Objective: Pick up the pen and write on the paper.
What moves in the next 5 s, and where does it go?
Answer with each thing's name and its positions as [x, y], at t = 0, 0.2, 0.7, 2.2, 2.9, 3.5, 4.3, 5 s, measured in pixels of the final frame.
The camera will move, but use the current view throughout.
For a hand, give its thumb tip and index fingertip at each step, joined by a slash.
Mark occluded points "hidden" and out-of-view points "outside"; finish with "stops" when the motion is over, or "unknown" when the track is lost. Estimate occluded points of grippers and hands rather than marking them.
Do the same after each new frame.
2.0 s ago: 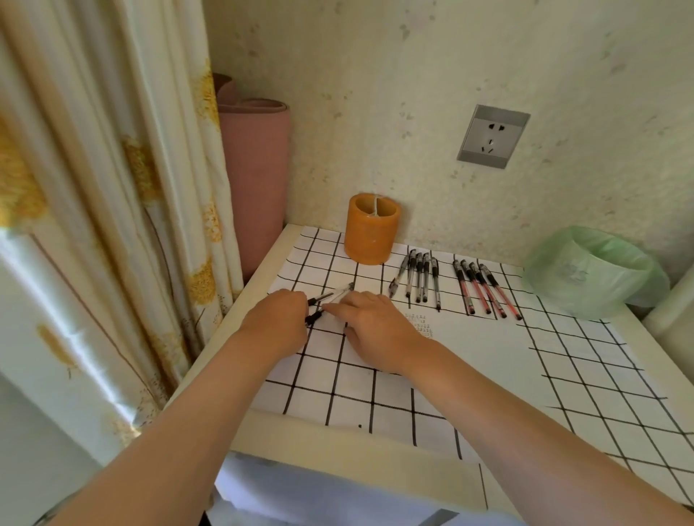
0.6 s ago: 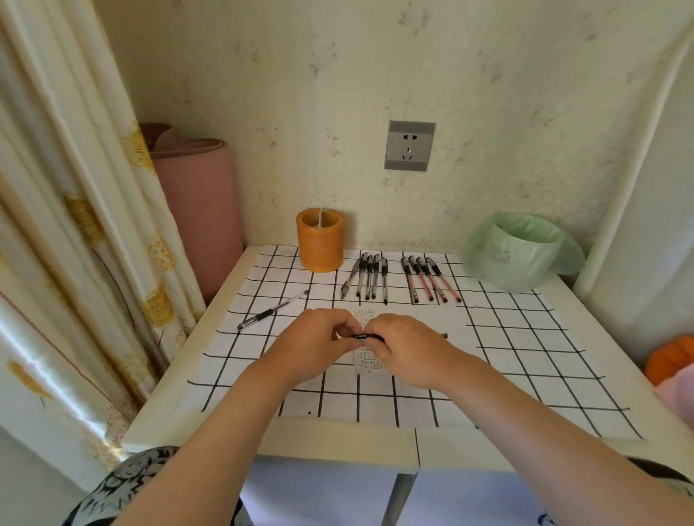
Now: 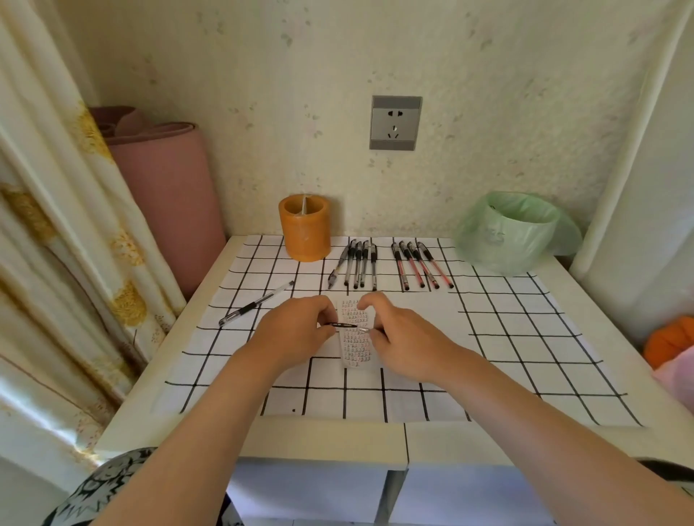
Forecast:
black gel pen: [377, 331] [392, 334] [388, 304] [405, 349] [405, 351] [405, 351] [397, 312] [385, 313]
left hand: [335, 324]/[336, 321] [327, 327]/[329, 322] [358, 348]/[354, 305] [362, 350]/[352, 300] [362, 351]/[351, 300] [361, 351]/[351, 301] [332, 333]/[333, 321] [337, 321]/[339, 313]
right hand: [369, 328]/[358, 308] [382, 320]/[363, 320] [371, 322]/[372, 334] [367, 362]/[374, 361] [368, 364]/[376, 362] [368, 367]/[374, 363] [385, 314]/[372, 286] [375, 316]/[366, 308]

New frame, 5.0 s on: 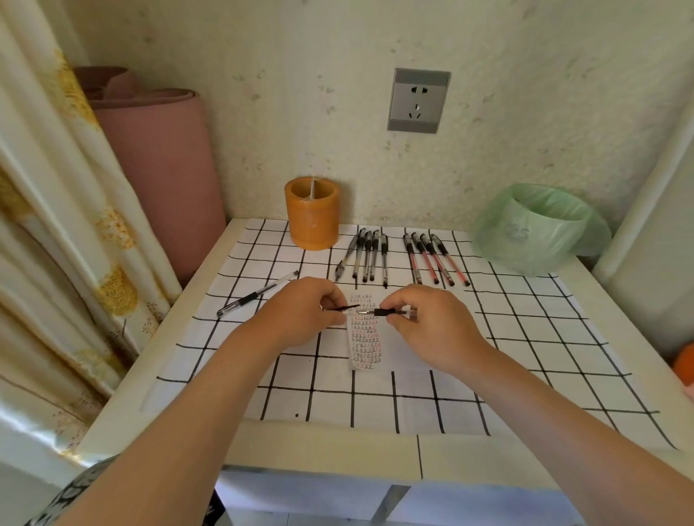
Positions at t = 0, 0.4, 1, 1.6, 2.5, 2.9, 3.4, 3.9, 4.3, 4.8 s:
black gel pen: [399, 312] [389, 321] [390, 341] [344, 293] [322, 273] [334, 260] stops
black gel pen: [257, 294] [257, 294] [257, 294] [257, 294] [269, 300] [307, 297] [367, 311] [383, 316] [380, 320] [405, 324]
clear pen cap with black clip: [342, 309] [363, 322] [371, 353] [318, 270] hidden hidden hidden hidden hidden hidden
clear pen cap with black clip: hidden hidden hidden hidden hidden hidden [339, 309] [366, 308] [362, 316] [347, 327]
left hand: [346, 318]/[349, 309] [367, 334]/[364, 325] [384, 342]/[372, 361] [302, 279]/[299, 271] [251, 305]/[267, 299] [293, 296]/[308, 285] [339, 306]/[342, 305] [368, 312]/[369, 312] [363, 321]/[362, 320] [341, 325]/[347, 315]
right hand: [388, 315]/[378, 306] [378, 326]/[368, 309] [357, 353]/[385, 341] [362, 312]/[358, 308] [322, 269]/[323, 270] [328, 288]/[310, 278] [363, 312]/[361, 314] [364, 317]/[379, 327] [362, 319]/[368, 324] [405, 319]/[372, 311]

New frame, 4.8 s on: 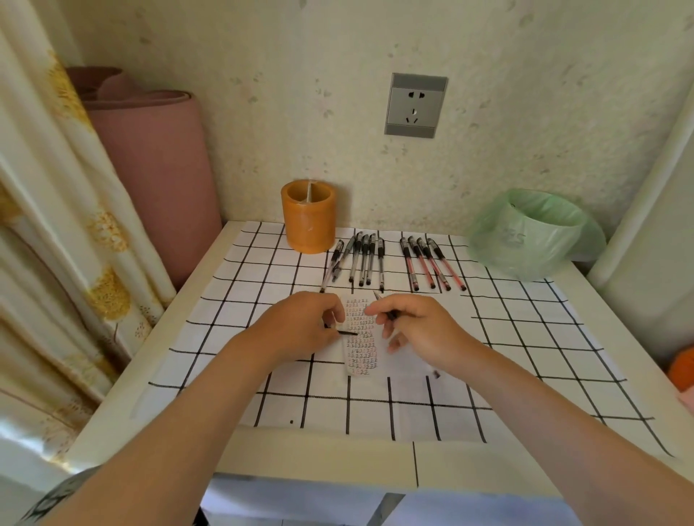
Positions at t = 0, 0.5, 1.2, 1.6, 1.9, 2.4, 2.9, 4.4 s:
black gel pen: [401, 329] [415, 328] [418, 358] [415, 362] [416, 361] [417, 360] [417, 362] [395, 321]
left hand: [337, 329]/[343, 319] [364, 344]/[355, 322] [374, 357]/[354, 318] [373, 357]/[354, 318] [373, 356]/[354, 319] [374, 357]/[355, 319] [373, 356]/[355, 318] [336, 323]/[344, 314]
right hand: [401, 324]/[368, 316] [388, 340]/[372, 340] [381, 370]/[387, 367] [380, 372]/[387, 369] [379, 373]/[387, 369] [381, 374]/[389, 369] [380, 374]/[386, 372] [381, 320]/[371, 315]

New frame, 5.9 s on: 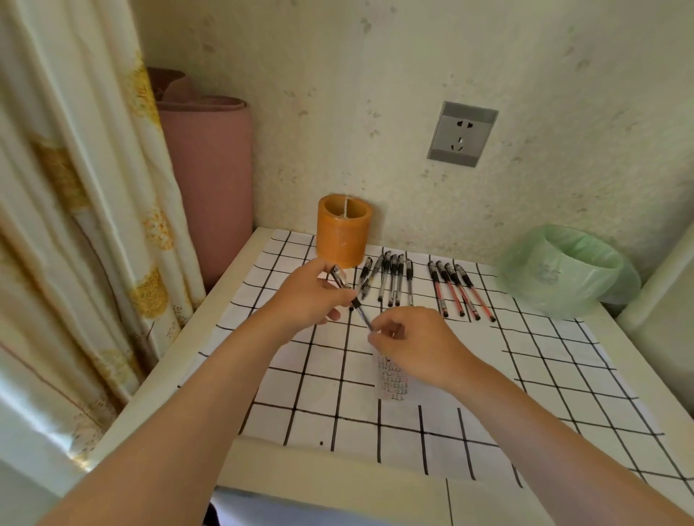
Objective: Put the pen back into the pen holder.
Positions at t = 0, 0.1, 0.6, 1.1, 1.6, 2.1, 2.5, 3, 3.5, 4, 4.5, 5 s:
black gel pen: [363, 277] [363, 277] [353, 293] [358, 271] [320, 308] [308, 318] [307, 296] [316, 284] [324, 284] [340, 263] [354, 162] [337, 189]
black gel pen: [357, 305] [340, 301] [321, 326] [323, 327] [317, 327] [307, 324] [304, 300] [313, 287] [321, 287] [335, 266] [357, 164] [342, 189]
black gel pen: [373, 277] [373, 277] [373, 277] [356, 271] [315, 305] [304, 319] [304, 295] [316, 283] [325, 284] [343, 262] [358, 161] [339, 189]
clear pen cap with black clip: [337, 277] [314, 279] [286, 311] [293, 316] hidden hidden hidden hidden hidden hidden hidden hidden
left hand: [356, 289]/[348, 277] [337, 289]/[329, 282] [299, 321]/[294, 311] [297, 324]/[301, 313] [293, 318]/[299, 268] [290, 319]/[294, 301] [295, 294]/[299, 282] [319, 262]/[329, 235] [329, 258]/[335, 243] [342, 225]/[346, 212] [330, 212]/[324, 186] [334, 212]/[322, 190]
right hand: [371, 333]/[367, 330] [365, 312]/[359, 314] [346, 284]/[362, 276] [365, 297]/[368, 291] [332, 316]/[325, 302] [315, 317]/[313, 303] [308, 306]/[302, 304] [308, 291]/[303, 279] [315, 287]/[307, 281] [327, 264]/[319, 262] [348, 161]/[342, 155] [322, 194]/[330, 201]

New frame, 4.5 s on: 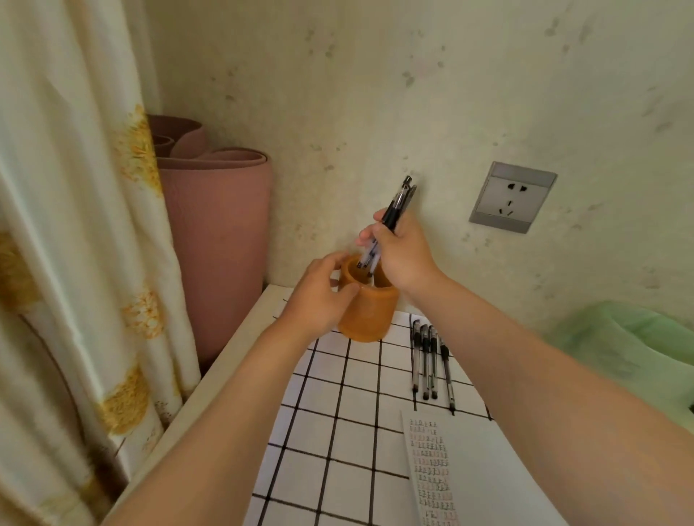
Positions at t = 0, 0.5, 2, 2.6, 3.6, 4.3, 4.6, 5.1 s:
black gel pen: [386, 224] [363, 251] [364, 263] [364, 263] [364, 263] hidden hidden hidden
black gel pen: [389, 227] [369, 252] [354, 266] [354, 266] [354, 266] hidden hidden hidden
black gel pen: [393, 224] [366, 253] [371, 266] [371, 266] [371, 266] hidden hidden hidden
bunch of black pens: [430, 362] [430, 362] [425, 347] [407, 375] [390, 345] [412, 253] [381, 231] [360, 253]
left hand: [356, 280]/[349, 248] [359, 279]/[346, 251] [397, 357]/[412, 331] [392, 375]/[394, 360] [398, 316]/[408, 313] [342, 251]/[342, 234] [342, 264]/[341, 243] [349, 256]/[359, 238]
right hand: [379, 223]/[373, 216] [346, 256]/[354, 263] [426, 371]/[435, 347] [419, 379]/[403, 362] [371, 347]/[367, 323] [401, 249]/[391, 248] [375, 227]/[364, 230] [356, 248]/[361, 225]

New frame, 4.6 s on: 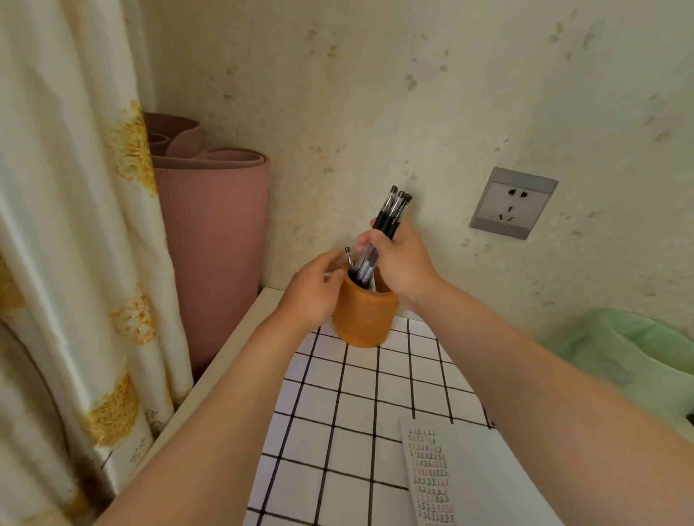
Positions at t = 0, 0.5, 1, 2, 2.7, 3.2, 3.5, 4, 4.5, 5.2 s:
bunch of black pens: [381, 235] [359, 257] [357, 261] [359, 266] [364, 264] stops
bunch of red pens: [511, 383] [511, 383] [511, 383] [511, 383] [511, 383] [494, 381] [479, 380] [473, 381] [488, 345] [470, 350]
left hand: [340, 268]/[339, 247] [347, 260]/[358, 242] [349, 259]/[340, 221] [347, 259]/[363, 230] [456, 327]/[470, 321] [459, 369]/[481, 337] [441, 374]/[462, 339] [450, 384]/[447, 376] [479, 320]/[492, 299] [471, 291]/[472, 270]
right hand: [374, 231]/[363, 234] [355, 252]/[360, 229] [353, 252]/[349, 241] [360, 265]/[361, 234] [488, 352]/[480, 329] [481, 393]/[497, 384] [489, 390]/[471, 369] [491, 384]/[470, 364] [473, 355]/[464, 349] [456, 346]/[445, 335]

